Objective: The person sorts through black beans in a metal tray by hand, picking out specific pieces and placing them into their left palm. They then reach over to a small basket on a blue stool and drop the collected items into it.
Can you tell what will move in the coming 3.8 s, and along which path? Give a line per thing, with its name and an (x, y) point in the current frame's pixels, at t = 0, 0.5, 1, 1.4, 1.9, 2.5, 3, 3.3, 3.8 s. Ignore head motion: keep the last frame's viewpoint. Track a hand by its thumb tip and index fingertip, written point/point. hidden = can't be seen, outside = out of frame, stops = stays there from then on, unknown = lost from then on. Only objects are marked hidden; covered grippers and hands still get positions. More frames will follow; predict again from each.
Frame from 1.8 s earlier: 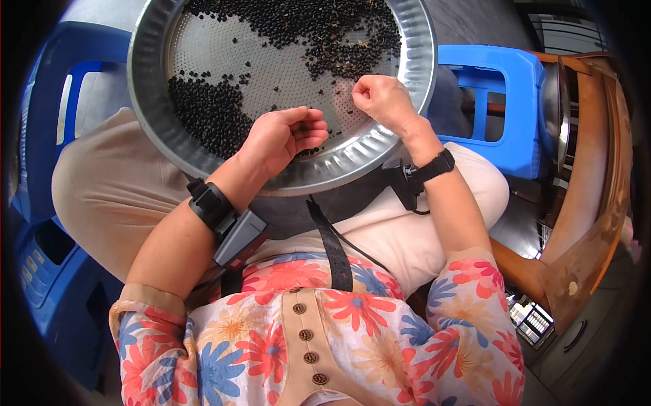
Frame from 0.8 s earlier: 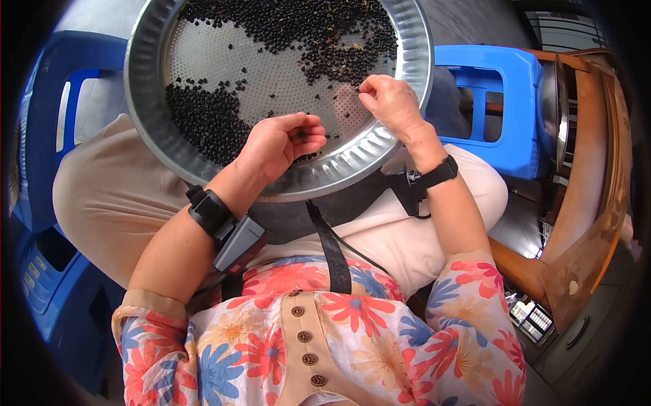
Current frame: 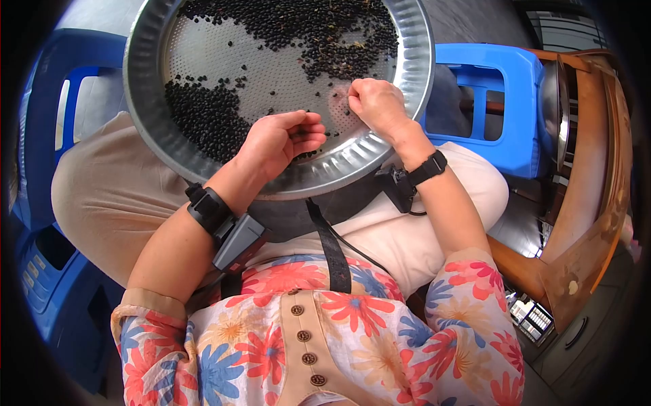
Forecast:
handful of black beans and bits: (295, 132) (297, 135) (292, 125) (276, 109) (278, 113) (281, 120) stops
left hand: (302, 113)/(316, 121) (305, 113)/(320, 122) (292, 102)/(308, 108) (275, 85)/(295, 89) (274, 91)/(294, 96) unknown
right hand: (353, 97)/(355, 97) (312, 139)/(317, 136) (359, 96)/(357, 97) (335, 94)/(326, 80) (328, 88)/(318, 75) (322, 90)/(323, 87) (303, 111)/(312, 114) (334, 73)/(333, 70) (326, 74)/(331, 74)

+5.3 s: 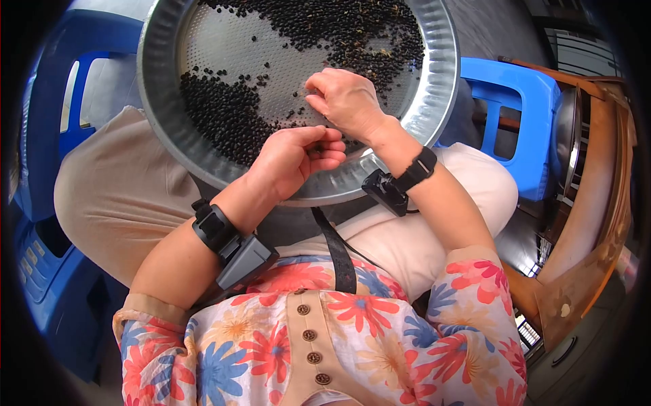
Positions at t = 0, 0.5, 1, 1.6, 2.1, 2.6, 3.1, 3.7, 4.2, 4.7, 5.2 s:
handful of black beans and bits: (314, 150) (304, 143) (301, 129) (303, 132) (281, 111) (272, 98) (281, 103) (288, 107) (287, 109) (287, 110) (294, 112)
left hand: (319, 127)/(336, 136) (309, 121)/(327, 130) (304, 108)/(322, 115) (307, 109)/(324, 116) (282, 90)/(301, 93) (274, 74)/(292, 76) (282, 80)/(298, 83) (289, 85)/(305, 89) unknown
right hand: (311, 97)/(314, 89) (314, 89)/(317, 88) (340, 88)/(333, 83) (332, 64)/(334, 61) (335, 89)/(338, 91) (331, 100)/(330, 95) (336, 99)/(338, 100) (350, 87)/(343, 76) (349, 67)/(349, 60) (354, 72)/(354, 75) (357, 73)/(355, 80)

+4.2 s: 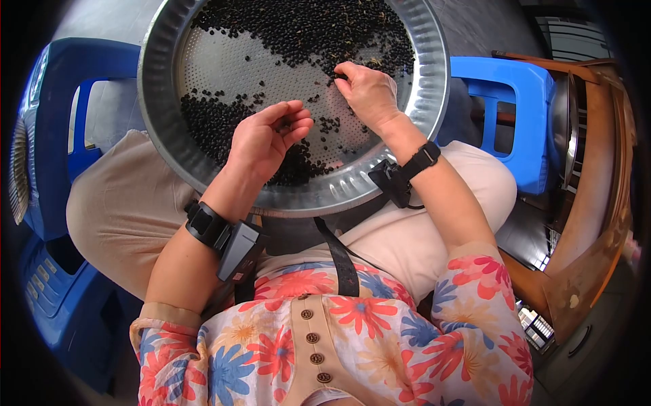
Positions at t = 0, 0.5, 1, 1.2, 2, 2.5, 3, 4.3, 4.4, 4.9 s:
handful of black beans and bits: (283, 124) (282, 125) (289, 127) (296, 131) (275, 114) (287, 126) hidden hidden (275, 117) (272, 117)
right hand: (338, 79)/(339, 72) (344, 83)/(344, 86) (347, 84)/(345, 91) (320, 113)/(320, 116) (330, 118)/(332, 118) (311, 110)/(314, 109) (338, 104)/(339, 104) (321, 124)/(323, 122) (319, 125)/(322, 123) (321, 81)/(324, 83)

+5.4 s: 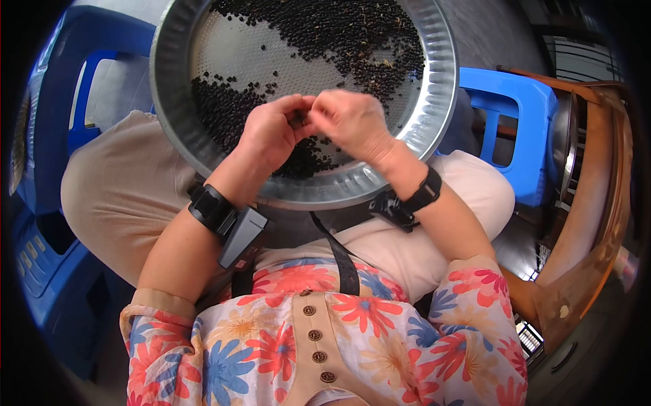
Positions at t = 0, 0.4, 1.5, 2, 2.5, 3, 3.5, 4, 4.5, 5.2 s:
handful of black beans and bits: (295, 119) (309, 128) (306, 127) (319, 131) stops
left hand: (296, 96)/(311, 100) (312, 108)/(326, 113) (310, 108)/(325, 114) (325, 112)/(337, 119) (320, 109)/(334, 116) (318, 106)/(332, 114) (324, 115)/(338, 122) (323, 114)/(337, 121) (323, 114)/(337, 121) (320, 108)/(334, 115)
right hand: (319, 108)/(325, 110) (347, 116)/(340, 109) (334, 109)/(340, 112) (375, 102)/(370, 94) (368, 90)/(369, 87) (342, 106)/(344, 107) (376, 91)/(371, 88) (360, 95)/(362, 94) (373, 91)/(373, 94) (342, 114)/(340, 112)

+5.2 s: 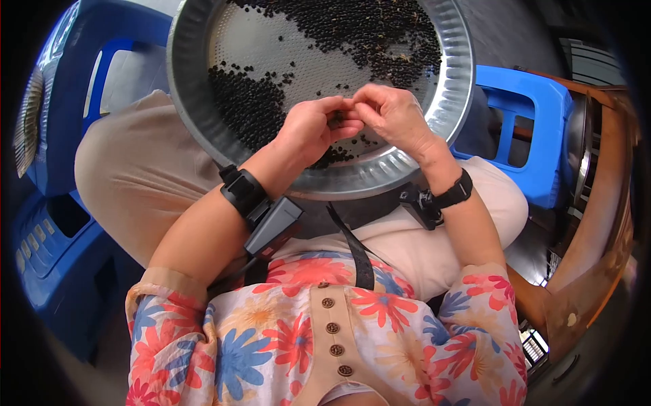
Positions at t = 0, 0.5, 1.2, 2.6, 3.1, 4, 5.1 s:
handful of black beans and bits: (335, 120) (335, 122) (320, 94) (313, 98) (329, 95) (324, 99) (334, 117)
left hand: (339, 99)/(353, 107) (339, 102)/(353, 110) (323, 71)/(341, 76) (314, 75)/(332, 80) (329, 72)/(346, 79) (325, 77)/(341, 83) (340, 99)/(353, 107)
right hand: (361, 105)/(359, 104) (374, 100)/(365, 94) (382, 96)/(381, 97) (340, 90)/(340, 90) (407, 101)/(405, 96) (382, 96)/(384, 90) (404, 92)/(398, 90)

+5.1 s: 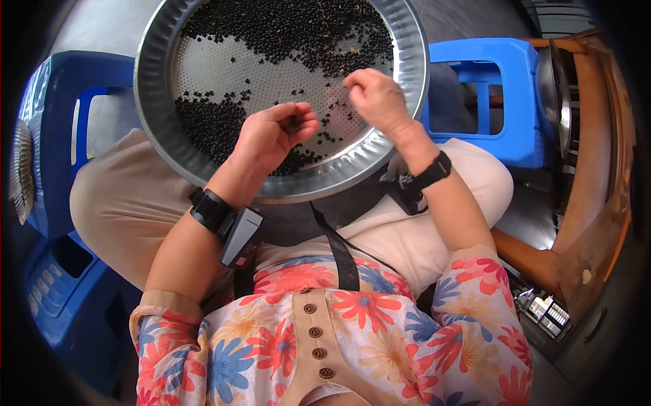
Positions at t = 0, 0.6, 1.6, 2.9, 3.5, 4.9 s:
right hand: (354, 83)/(349, 84) (358, 88)/(356, 88) (354, 95)/(355, 92) (348, 92)/(345, 92) (351, 82)/(348, 82) (318, 115)/(323, 116)

